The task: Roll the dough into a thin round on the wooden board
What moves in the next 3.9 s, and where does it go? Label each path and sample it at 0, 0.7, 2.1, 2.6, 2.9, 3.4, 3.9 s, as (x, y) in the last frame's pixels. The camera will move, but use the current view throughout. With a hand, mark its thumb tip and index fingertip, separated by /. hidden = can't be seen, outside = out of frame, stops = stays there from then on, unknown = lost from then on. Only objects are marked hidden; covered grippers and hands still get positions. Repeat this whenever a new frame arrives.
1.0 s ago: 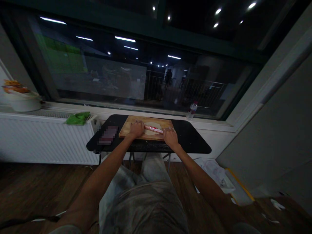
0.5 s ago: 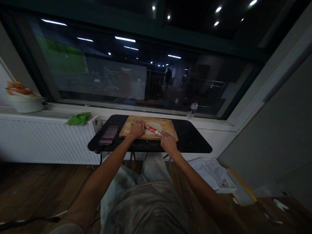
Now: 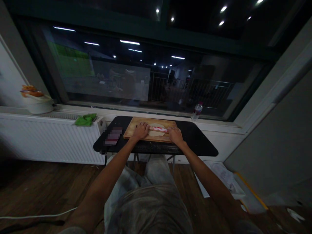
left hand: (148, 126)/(148, 126) (145, 133)/(147, 131) (148, 133)/(149, 130) (159, 136)/(155, 131) (150, 131)/(149, 128) (150, 131)/(148, 127) (162, 137)/(159, 130)

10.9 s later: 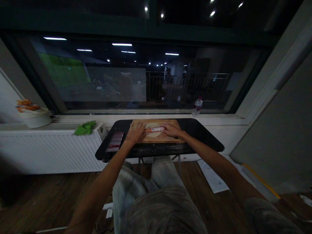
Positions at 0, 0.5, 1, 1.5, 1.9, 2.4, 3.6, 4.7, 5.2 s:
wooden rolling pin with red and white label: (156, 130) (151, 125) (148, 127) (149, 130) (152, 131) (157, 132) (158, 133) (147, 131) (154, 130)
left hand: (147, 133)/(147, 125) (142, 124)/(142, 125) (138, 129)/(139, 126) (140, 132)/(141, 129) (147, 132)/(143, 127) (158, 141)/(154, 132) (154, 139)/(155, 133) (141, 127)/(139, 125) (148, 130)/(143, 126)
right hand: (161, 131)/(158, 127) (156, 126)/(152, 124) (152, 121)/(148, 121) (151, 121)/(148, 121) (156, 124)/(152, 122) (165, 128)/(160, 124) (164, 129)/(162, 125) (149, 122)/(147, 119) (158, 125)/(154, 122)

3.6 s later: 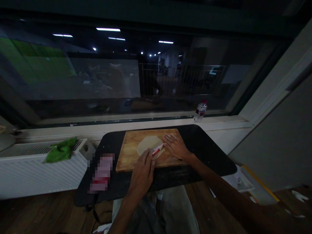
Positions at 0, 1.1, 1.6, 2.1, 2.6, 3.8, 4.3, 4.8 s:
wooden rolling pin with red and white label: (157, 151) (144, 143) (151, 143) (157, 149) (163, 153) (144, 144) (148, 146) (153, 148)
left hand: (153, 162)/(154, 151) (136, 140)/(133, 136) (144, 145)/(138, 139) (155, 157)/(150, 146) (164, 170)/(160, 156) (133, 140)/(131, 135) (139, 145)/(134, 138) (148, 151)/(143, 143)
right hand: (164, 144)/(161, 137) (145, 132)/(143, 127) (156, 136)/(151, 131) (164, 142)/(160, 136) (174, 150)/(167, 143) (142, 130)/(141, 129) (149, 134)/(145, 128) (157, 138)/(153, 133)

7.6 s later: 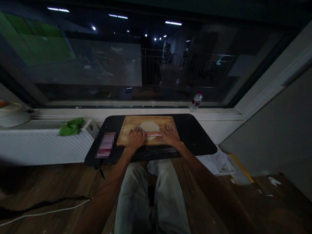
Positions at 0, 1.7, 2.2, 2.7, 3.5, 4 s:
right hand: (160, 131)/(162, 126) (159, 134)/(159, 130) (156, 137)/(159, 130) (160, 123)/(161, 120) (160, 128)/(162, 123) (154, 142)/(157, 134)

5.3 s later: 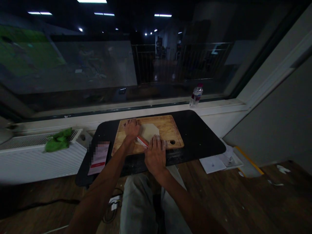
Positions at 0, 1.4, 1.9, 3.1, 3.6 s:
wooden rolling pin with red and white label: (143, 142) (150, 138) (151, 138) (145, 135) (145, 129)
left hand: (137, 122)/(137, 120) (147, 123)/(146, 123) (150, 126)/(148, 126) (136, 126)/(135, 122) (137, 125)/(135, 122)
right hand: (145, 146)/(150, 137) (156, 139)/(157, 132) (157, 143)/(156, 138) (153, 129)/(154, 125) (148, 117)/(149, 114)

